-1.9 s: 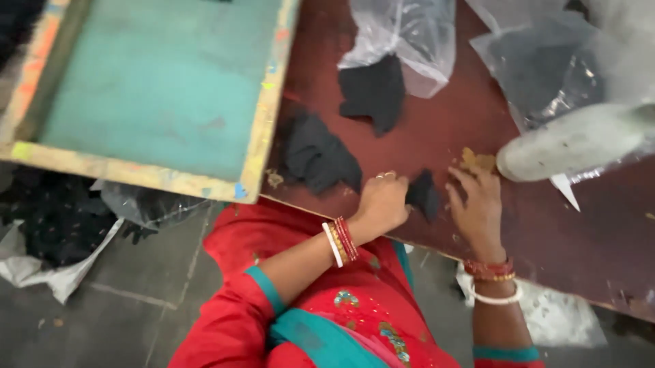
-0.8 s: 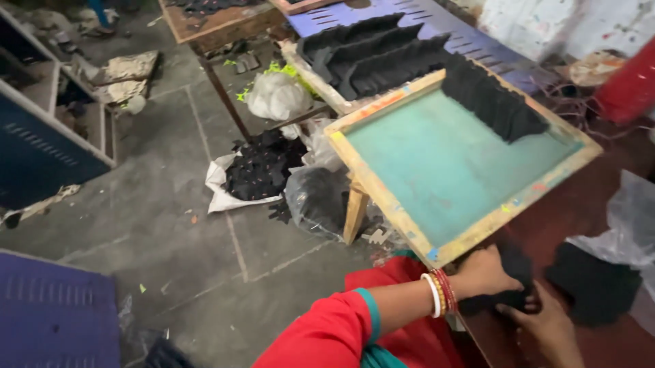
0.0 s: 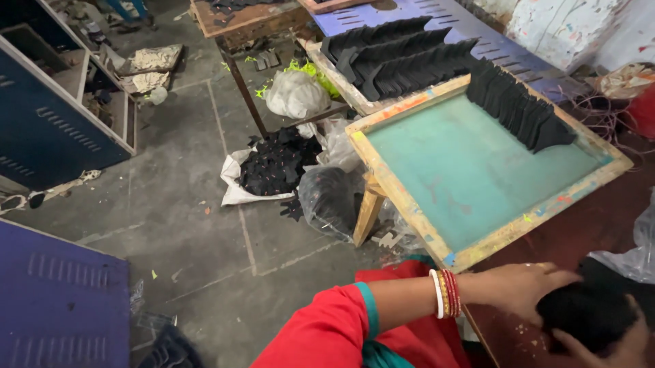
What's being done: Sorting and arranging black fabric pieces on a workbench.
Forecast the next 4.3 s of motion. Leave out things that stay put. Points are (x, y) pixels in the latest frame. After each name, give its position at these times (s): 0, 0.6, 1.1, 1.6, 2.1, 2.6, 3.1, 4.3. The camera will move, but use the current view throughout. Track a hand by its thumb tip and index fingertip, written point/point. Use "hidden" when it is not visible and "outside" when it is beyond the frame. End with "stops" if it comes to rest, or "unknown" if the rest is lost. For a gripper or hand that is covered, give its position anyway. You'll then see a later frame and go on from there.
stack of black fabric pieces: (587, 315) (555, 329) (539, 328) (543, 320) (554, 325) (546, 338) stops
left hand: (545, 325)/(578, 281) (524, 334)/(549, 293) (529, 335)/(549, 294) (531, 334)/(563, 291) (537, 339)/(566, 306) (526, 344)/(551, 306) (522, 340)/(547, 306) (527, 329)/(544, 299)
right hand: (551, 336)/(581, 299) (547, 347)/(600, 311) (531, 339)/(565, 304) (537, 330)/(579, 306) (546, 338)/(582, 324) (528, 342)/(582, 320) (533, 345)/(578, 322) (540, 346)/(557, 327)

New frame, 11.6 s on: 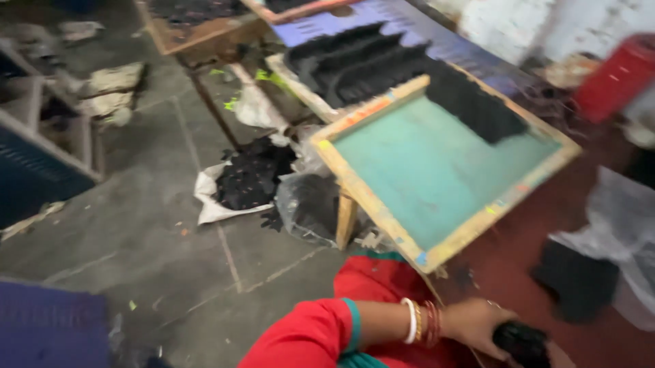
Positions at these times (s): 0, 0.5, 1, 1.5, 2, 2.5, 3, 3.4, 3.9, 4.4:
stack of black fabric pieces: (522, 342) (545, 178) (521, 129) (526, 129) (536, 161) (536, 161) (536, 161) hidden hidden hidden
stack of black fabric pieces: (576, 279) (576, 279) (576, 279) (576, 279) (576, 279) (564, 292) (548, 292) (589, 314) (601, 308) (604, 311)
small dark hand tool: hidden hidden outside outside outside (531, 367) hidden hidden hidden hidden
left hand: (504, 357)/(511, 328) (530, 201)/(523, 177) (520, 147)/(502, 128) (515, 147)/(514, 107) (586, 249)/(596, 224) (577, 307)/(565, 252) (587, 274)/(546, 252) (615, 295)/(583, 284) (616, 320)/(589, 279) (584, 336)/(611, 289)

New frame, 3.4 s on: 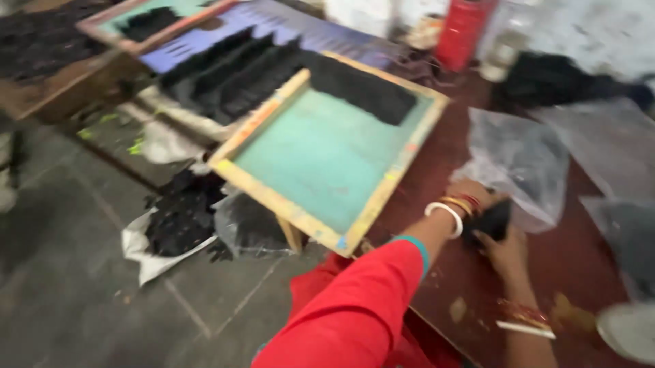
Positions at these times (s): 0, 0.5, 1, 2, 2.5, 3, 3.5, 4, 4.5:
stack of black fabric pieces: (491, 221) (499, 212) (498, 213) (461, 254) (456, 264) (467, 253) (471, 257) (455, 267) (456, 248)
left hand: (504, 197)/(483, 197) (509, 217)/(485, 191) (489, 241)/(498, 193) (450, 291)/(453, 232) (456, 288)/(456, 238) (470, 268)/(457, 246) (461, 265)/(449, 229) (454, 292)/(450, 229) (461, 277)/(452, 229)
right hand: (475, 232)/(498, 221) (481, 229)/(491, 221) (484, 236)/(506, 222) (472, 259)/(487, 231) (477, 260)/(483, 234) (457, 277)/(463, 256) (465, 286)/(460, 273) (455, 287)/(470, 248) (446, 274)/(453, 252)

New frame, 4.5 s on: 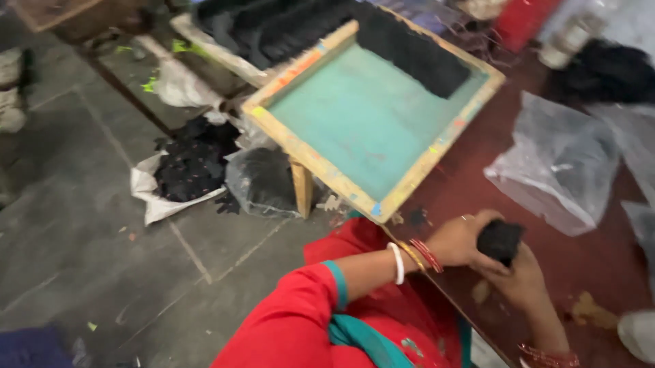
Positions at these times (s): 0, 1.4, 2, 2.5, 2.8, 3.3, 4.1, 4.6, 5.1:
stack of black fabric pieces: (499, 241) (503, 224) (499, 220) stops
black fabric piece: hidden hidden (491, 262) (495, 263) (501, 267) (469, 240) (450, 211) stops
black fabric piece: hidden hidden hidden hidden hidden (484, 266) (473, 261) (494, 284) (456, 229)
small dark hand tool: hidden hidden hidden hidden (516, 302) (545, 318) (551, 326) (555, 331) (608, 358)
left hand: (502, 271)/(500, 221) (472, 257)/(487, 241) (450, 282)/(461, 264) (451, 282)/(461, 262) (461, 285)/(481, 266) (440, 257)/(450, 236) (457, 269)/(462, 260) (479, 292)/(505, 274) (459, 244)/(471, 214)
right hand: (478, 264)/(489, 244) (564, 320)/(566, 311) (483, 283)/(484, 272) (470, 292)/(470, 282) (505, 297)/(508, 287) (532, 310)/(537, 300) (474, 280)/(474, 271) (542, 318)/(545, 309) (600, 347)/(605, 341)

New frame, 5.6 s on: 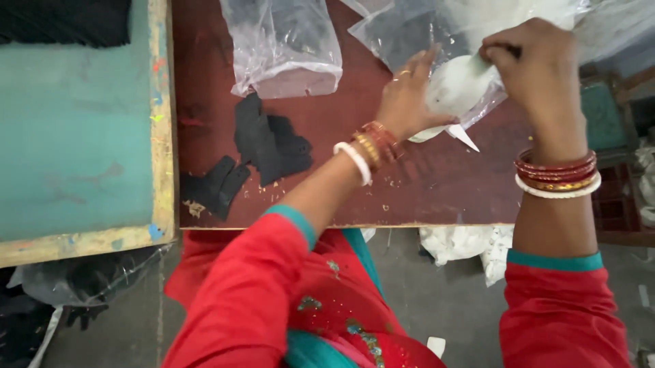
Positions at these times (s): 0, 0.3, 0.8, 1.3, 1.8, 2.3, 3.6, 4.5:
translucent white plastic bottle: (457, 88) (440, 93) (398, 66) (444, 110) (435, 109) stops
black fabric piece: hidden hidden hidden (278, 164) (286, 183) (281, 190) (196, 167) (196, 167)
small dark hand tool: (504, 50) (534, 93) (515, 84) (494, 74) hidden hidden (338, 179) (353, 181)
left hand: (453, 121)/(433, 44) (455, 116)/(468, 59) (440, 101)/(458, 81) (422, 137)/(416, 97) (280, 210)/(278, 195) (279, 216)/(282, 204) (303, 203)/(293, 175) (310, 207)/(298, 180)
right hand: (500, 50)/(494, 43) (520, 94)/(520, 87) (471, 127)/(463, 118) (493, 79)/(489, 75) (470, 103)/(466, 94) (295, 193)/(287, 185) (331, 179)/(324, 171) (344, 180)/(339, 172)

